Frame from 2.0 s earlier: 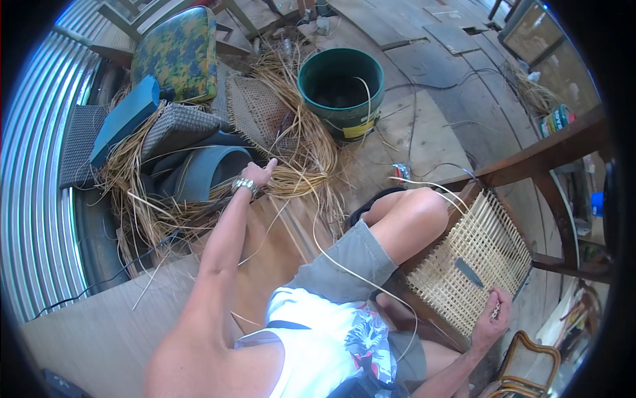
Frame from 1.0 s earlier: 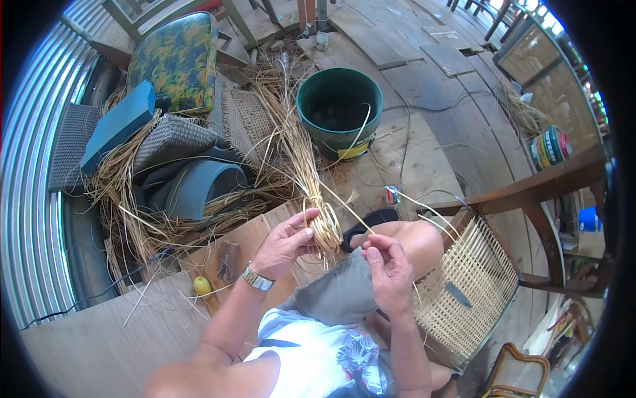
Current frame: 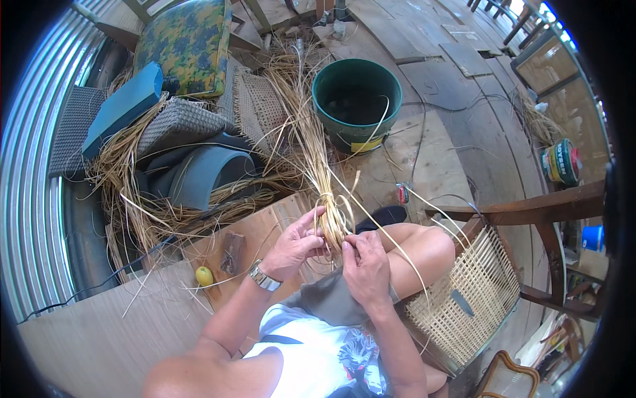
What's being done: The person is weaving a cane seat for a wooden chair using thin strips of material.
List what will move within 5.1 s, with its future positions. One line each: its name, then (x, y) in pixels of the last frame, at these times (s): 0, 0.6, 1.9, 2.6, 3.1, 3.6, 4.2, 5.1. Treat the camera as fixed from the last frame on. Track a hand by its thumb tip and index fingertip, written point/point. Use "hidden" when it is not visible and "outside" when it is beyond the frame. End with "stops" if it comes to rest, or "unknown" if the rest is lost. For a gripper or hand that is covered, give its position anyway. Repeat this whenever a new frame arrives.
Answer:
tied bundle of cane strips: (320, 177) (319, 175) (359, 244) stops
single long cane strip: (350, 204) (355, 200) hidden (432, 246) (426, 249) (518, 253) (435, 240) (428, 273)
left hand: (321, 238)/(323, 209) (326, 232)/(321, 212) (315, 239)/(322, 211) (311, 95)/(300, 93) (213, 42)/(205, 41) (477, 268)/(475, 264) (354, 150)/(344, 149) (434, 265)/(436, 267)
right hand: (349, 247)/(351, 241) (352, 233)/(353, 230) (489, 342)/(489, 336) (472, 340)/(470, 344) (482, 347)/(480, 351) (486, 283)/(502, 259) (476, 315)/(473, 318) (432, 309)/(430, 307)

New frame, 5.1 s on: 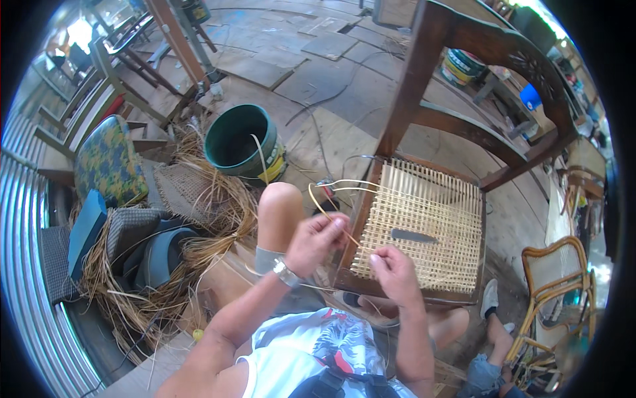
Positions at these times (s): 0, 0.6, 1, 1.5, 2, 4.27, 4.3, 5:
single long cane strip: (343, 231) (291, 208) (345, 238) (416, 310) (409, 295) (364, 188) (362, 188) (361, 194)
wooden block cane-sizing tool: (208, 302) hidden hidden hidden hidden (362, 230) stops
left hand: (340, 221)/(348, 222) (210, 178)/(213, 178) (190, 138)/(195, 129) (382, 302)/(380, 296) (376, 262)/(378, 252) (363, 227)/(367, 222) stops
right hand: (373, 258)/(371, 258) (414, 260)/(415, 262) (432, 302)/(431, 302) (404, 337)/(402, 335) (403, 320)/(399, 319) (383, 229)/(384, 228) (379, 228)/(381, 227) (383, 236)/(375, 227)

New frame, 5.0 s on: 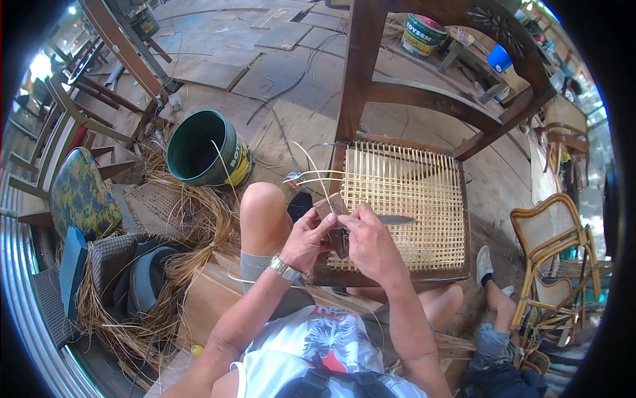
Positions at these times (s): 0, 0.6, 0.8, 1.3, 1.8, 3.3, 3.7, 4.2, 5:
single long cane strip: (323, 186) (335, 204) (339, 208) (329, 209) (325, 212) (331, 206) (334, 202) stops
left hand: (333, 215)/(336, 208) (335, 214)/(337, 205) (337, 216)/(340, 208) (335, 225)/(340, 218) (328, 242)/(319, 240) (326, 214)/(321, 208) (317, 198)/(315, 195) (312, 170)/(309, 176) (311, 140)/(309, 141)
right hand: (353, 227)/(343, 218) (367, 237)/(368, 234) (362, 239)/(363, 236) (360, 240)/(363, 234) (349, 257)/(350, 227) (371, 235)/(370, 234) (364, 232)/(363, 230) (358, 238)/(357, 237) (361, 271)/(363, 270)

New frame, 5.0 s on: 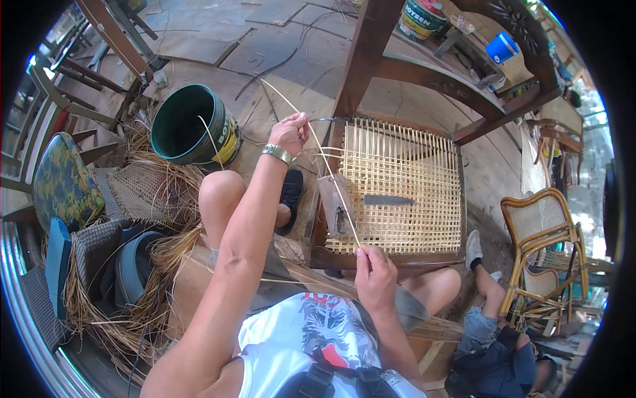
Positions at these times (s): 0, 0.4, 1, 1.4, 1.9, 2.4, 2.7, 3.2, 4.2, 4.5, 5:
single long cane strip: (333, 179) (330, 176) (327, 178) (338, 208) (335, 208) (343, 217) (350, 217) (348, 226) (352, 196) (355, 205) (356, 222)
wooden block cane-sizing tool: (337, 206) (337, 206) (337, 206) (337, 206) (335, 204) (337, 204) (353, 199) stops
flat metal knife blade: (389, 200) (389, 200) (389, 200) (389, 200) (389, 200) (389, 200) (389, 200) (389, 200) (329, 193) (339, 188) (346, 192)
left hand: (306, 116)/(304, 116) (303, 104)/(303, 104) (243, 60)/(235, 60) (287, 146)/(276, 143) (335, 200)/(312, 183) (340, 197)/(317, 171) (353, 194)/(334, 169) (401, 199)/(397, 172) (326, 198)/(321, 208) (335, 194)/(329, 195) (343, 193)/(332, 193)
right hand: (361, 253)/(363, 253) (351, 247)/(353, 247) (360, 257)/(360, 259) (347, 241)/(344, 249) (346, 240)/(351, 249) (346, 233)/(343, 237) (354, 229)/(350, 234) (351, 227)/(344, 233) (357, 226)/(356, 231) (359, 225)/(357, 228) (361, 243)/(358, 253)

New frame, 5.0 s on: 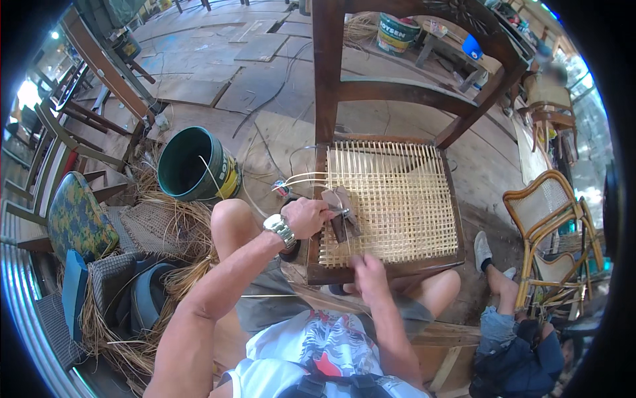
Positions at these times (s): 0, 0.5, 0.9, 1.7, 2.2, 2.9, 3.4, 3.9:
single long cane strip: (349, 239) (355, 270) (355, 271) (352, 278) (356, 278) (381, 282) (355, 269) (366, 282)
right hand: (356, 258)/(355, 267) (435, 338)/(443, 326) (354, 233)/(356, 242) (431, 244)/(402, 224) (368, 240)/(364, 245) (410, 306)/(422, 288) (354, 236)/(355, 244) (410, 283)/(414, 272)

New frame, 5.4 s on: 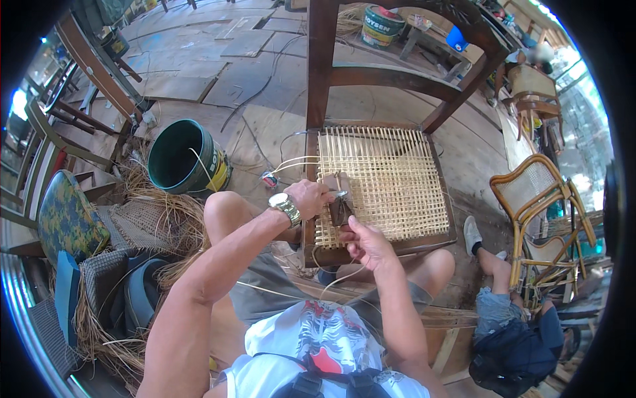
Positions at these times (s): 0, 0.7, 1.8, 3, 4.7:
single long cane strip: (346, 277) (339, 234) (369, 306) (431, 248) (415, 226)
flat metal knife blade: (337, 194) (335, 196) (335, 194) (235, 130) hidden
left hand: (331, 196)/(321, 198) (328, 198)/(321, 201) (330, 197)/(320, 197) (232, 141)/(229, 128) (189, 185)/(177, 180)
right hand: (350, 218)/(344, 229) (344, 235)/(333, 237) (382, 318)/(379, 329) (434, 278)/(432, 275) (411, 249)/(412, 248)

